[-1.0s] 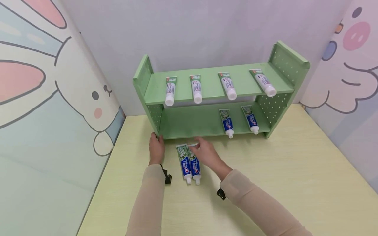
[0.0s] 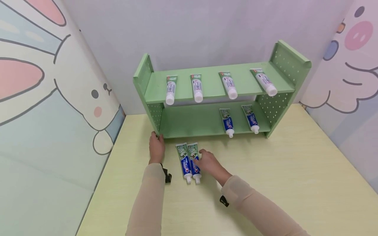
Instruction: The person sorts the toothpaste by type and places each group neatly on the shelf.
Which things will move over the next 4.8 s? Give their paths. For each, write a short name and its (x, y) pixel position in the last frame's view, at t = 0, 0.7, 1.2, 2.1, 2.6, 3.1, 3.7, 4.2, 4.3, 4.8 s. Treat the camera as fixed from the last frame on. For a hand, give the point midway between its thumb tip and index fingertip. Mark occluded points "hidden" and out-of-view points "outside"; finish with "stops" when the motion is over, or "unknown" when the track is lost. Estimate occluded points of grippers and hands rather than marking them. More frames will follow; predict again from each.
blue and green Crest toothpaste tube: (195, 163) (195, 163) (195, 162) (196, 161) (198, 160) (199, 160) (199, 155) (203, 148) (203, 146) (206, 138)
right hand: (196, 158) (196, 165) (196, 169) (196, 170) (199, 167) (200, 166) (202, 162) (205, 153) (206, 151) (209, 142)

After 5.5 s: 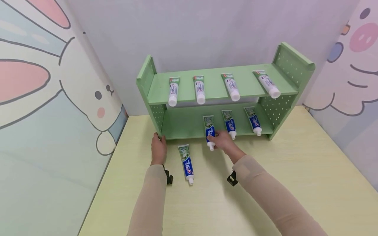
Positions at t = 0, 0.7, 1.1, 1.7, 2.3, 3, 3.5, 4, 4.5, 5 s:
blue and green Crest toothpaste tube: (210, 132) (210, 127) stops
right hand: (212, 135) (212, 129) (212, 128) (209, 130) (210, 129) (214, 125) (215, 126) (214, 129) (212, 131) (207, 137)

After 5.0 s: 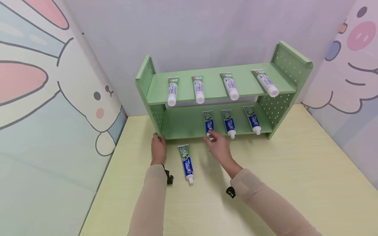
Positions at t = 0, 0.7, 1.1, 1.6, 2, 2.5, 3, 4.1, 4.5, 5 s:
right hand: (206, 136) (201, 146) (200, 149) (195, 156) (192, 160) (189, 165) (188, 170) (187, 175) stops

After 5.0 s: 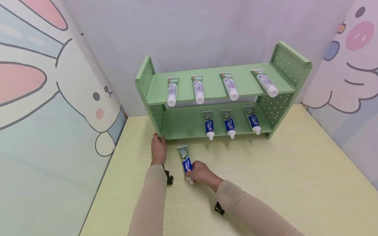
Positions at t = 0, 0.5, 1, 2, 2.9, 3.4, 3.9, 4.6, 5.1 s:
blue and green Crest toothpaste tube: (186, 164) (187, 164) (185, 163) (185, 157) (185, 148) (186, 141) (186, 134) (188, 129) (188, 127)
right hand: (188, 174) (189, 172) (188, 171) (188, 165) (188, 155) (188, 148) (187, 140) (188, 134) (187, 133)

